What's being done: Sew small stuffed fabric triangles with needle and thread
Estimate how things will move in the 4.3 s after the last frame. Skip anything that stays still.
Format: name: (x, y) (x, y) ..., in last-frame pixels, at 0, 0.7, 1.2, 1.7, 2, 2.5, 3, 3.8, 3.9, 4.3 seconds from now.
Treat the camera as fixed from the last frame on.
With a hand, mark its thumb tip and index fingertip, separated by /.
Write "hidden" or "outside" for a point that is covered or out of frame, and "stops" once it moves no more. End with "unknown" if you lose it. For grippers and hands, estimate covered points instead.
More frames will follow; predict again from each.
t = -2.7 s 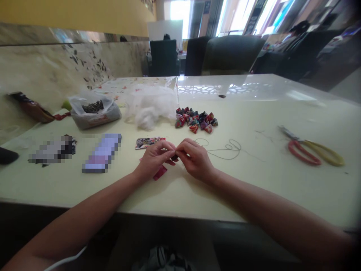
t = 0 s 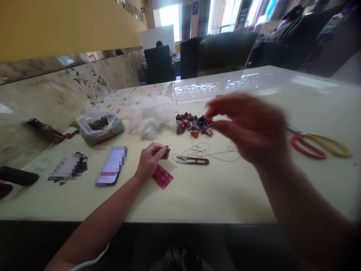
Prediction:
small dark folded fabric piece: (166, 153) (155, 146) (156, 146) (157, 146) (163, 149) (176, 165) (192, 188) (180, 149) (181, 150) (181, 152)
needle with long dark thread: (214, 152) (228, 147) (201, 149) (203, 150) (204, 149) (212, 151) (216, 149) (235, 149) (233, 149) (231, 150)
brown thread snips: (193, 160) (193, 160) (193, 160) (193, 160) (193, 160) (193, 160) (199, 170) (196, 175) stops
left hand: (167, 149)/(165, 150) (156, 143)/(155, 143) (155, 142)/(154, 141) (157, 143)/(156, 143) (162, 146)/(161, 147) (180, 160)/(178, 162) (197, 187)/(195, 190) (180, 145)/(178, 146) (180, 146)/(179, 147) (181, 149)/(180, 148)
right hand: (213, 128)/(207, 121) (198, 144)/(194, 146) (199, 143)/(200, 146) (214, 140)/(207, 142) (209, 138)/(208, 141) (220, 116)/(220, 118) (271, 99)/(272, 98) (191, 140)/(192, 141) (186, 142)/(188, 144) (184, 148)/(188, 152)

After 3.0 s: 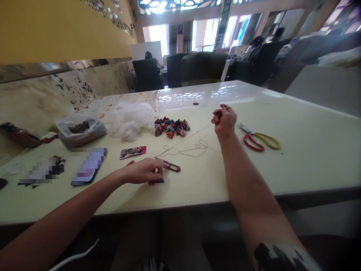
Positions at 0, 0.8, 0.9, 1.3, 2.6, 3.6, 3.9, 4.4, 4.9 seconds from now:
small dark folded fabric piece: (159, 178) (151, 147) (151, 148) (151, 149) (147, 147) (148, 148) (148, 147) (148, 148) (149, 150)
left hand: (162, 178)/(161, 180) (150, 143)/(150, 144) (150, 144)/(150, 146) (151, 146)/(152, 146) (147, 144)/(147, 145) (150, 146)/(149, 147) stops
right hand: (222, 107)/(223, 106) (159, 138)/(160, 140) (155, 141)/(157, 143) (154, 146)/(157, 149) stops

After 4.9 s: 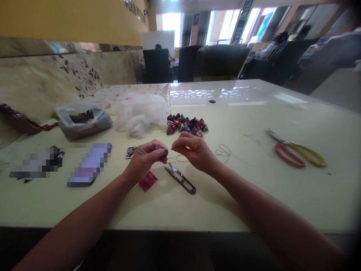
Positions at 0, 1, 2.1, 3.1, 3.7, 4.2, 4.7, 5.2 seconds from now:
small dark folded fabric piece: (165, 154) (165, 156) (157, 146) (159, 145) (158, 147) (164, 153) stops
needle with long dark thread: (221, 154) (218, 155) (179, 155) (182, 153) (195, 148) (210, 148) stops
left hand: (165, 150)/(165, 151) (172, 153)/(168, 156) (158, 144)/(156, 145) (160, 144)/(157, 145) (160, 144)/(157, 145) (165, 150)/(163, 150) stops
right hand: (174, 147)/(172, 152) (170, 152)/(170, 158) (211, 110)/(211, 116) (188, 138)/(193, 141) (192, 132)/(192, 134) (172, 152)/(172, 154) (172, 158)/(174, 156) (168, 156)/(171, 154)

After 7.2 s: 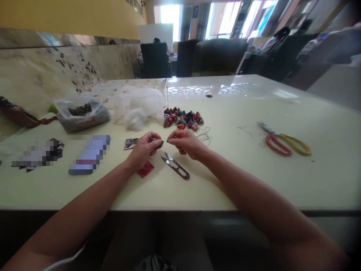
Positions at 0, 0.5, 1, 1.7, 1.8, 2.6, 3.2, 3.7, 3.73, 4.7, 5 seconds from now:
left hand: (163, 140)/(160, 140) (168, 142)/(165, 143) (167, 144)/(165, 144) (168, 143)/(166, 144) (169, 143)/(167, 141) (169, 145)/(167, 147) (167, 142)/(164, 145) (168, 144)/(165, 146) stops

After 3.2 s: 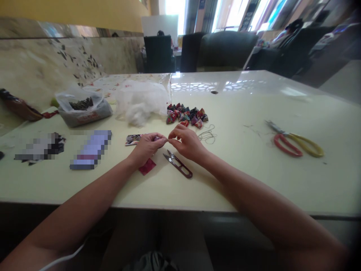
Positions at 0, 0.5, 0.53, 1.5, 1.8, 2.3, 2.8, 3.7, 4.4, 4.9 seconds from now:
right hand: (170, 139)/(170, 142) (174, 140)/(173, 145) (174, 140)/(174, 145) (174, 142)/(172, 145) (173, 141)/(172, 144) (173, 140)/(172, 144) (171, 143)/(171, 143) (176, 132)/(176, 131) (174, 138)/(174, 142) (171, 140)/(171, 143)

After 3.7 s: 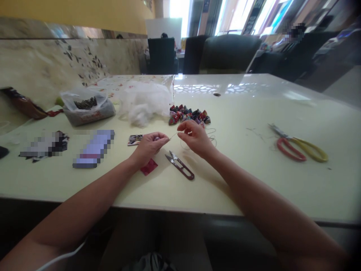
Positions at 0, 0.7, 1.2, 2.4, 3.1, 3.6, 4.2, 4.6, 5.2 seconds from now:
right hand: (179, 133)/(179, 132) (176, 139)/(176, 143) (173, 141)/(173, 144) (175, 145)/(174, 147) (175, 143)/(175, 146) (175, 145)/(175, 146) (175, 144)/(175, 145) (175, 144)/(177, 145) (172, 141)/(171, 143)

